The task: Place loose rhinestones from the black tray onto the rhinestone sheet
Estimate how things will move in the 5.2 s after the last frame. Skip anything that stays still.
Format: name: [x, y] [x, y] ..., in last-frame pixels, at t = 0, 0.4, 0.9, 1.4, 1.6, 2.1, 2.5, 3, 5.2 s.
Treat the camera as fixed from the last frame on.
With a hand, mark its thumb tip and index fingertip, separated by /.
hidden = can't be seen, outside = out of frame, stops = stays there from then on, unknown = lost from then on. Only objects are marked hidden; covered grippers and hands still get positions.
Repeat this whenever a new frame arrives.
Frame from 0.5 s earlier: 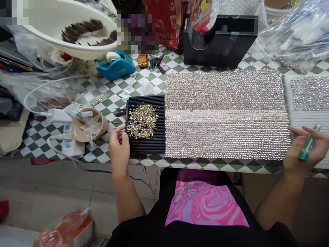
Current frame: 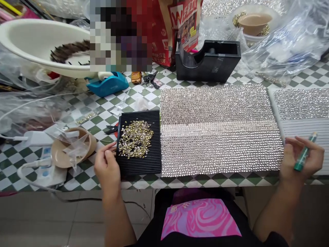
green wax picker pen: [305, 152] [307, 158] [302, 159] [293, 169] [290, 168] [290, 167] [292, 166] [294, 165] hidden
silver rhinestone sheet: [220, 129] [220, 129] [220, 129] [220, 129] [220, 129] [220, 129] [220, 129] [220, 129] [231, 133]
left hand: [109, 150]/[115, 144] [109, 150]/[116, 144] [110, 150]/[117, 143] [102, 167]/[100, 157] [152, 183]/[154, 174] [173, 180]/[170, 169] [173, 183]/[173, 175] [172, 186]/[173, 180] [181, 180]/[160, 167]
right hand: [289, 149]/[297, 135] [289, 151]/[293, 141] [294, 156]/[295, 143] [275, 167]/[284, 156] [269, 171]/[283, 155] [274, 168]/[285, 155] [277, 167]/[285, 156] [280, 165]/[286, 153] unknown

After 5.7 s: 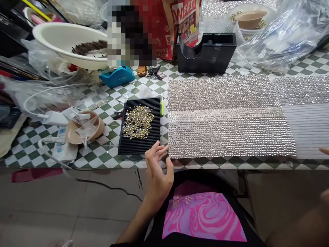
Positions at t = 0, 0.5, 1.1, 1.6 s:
green wax picker pen: hidden [236, 66] [140, 85] [142, 70]
left hand: [168, 158]/[160, 143] [118, 143]/[120, 136] [122, 135]/[123, 131] [125, 135]/[125, 132]

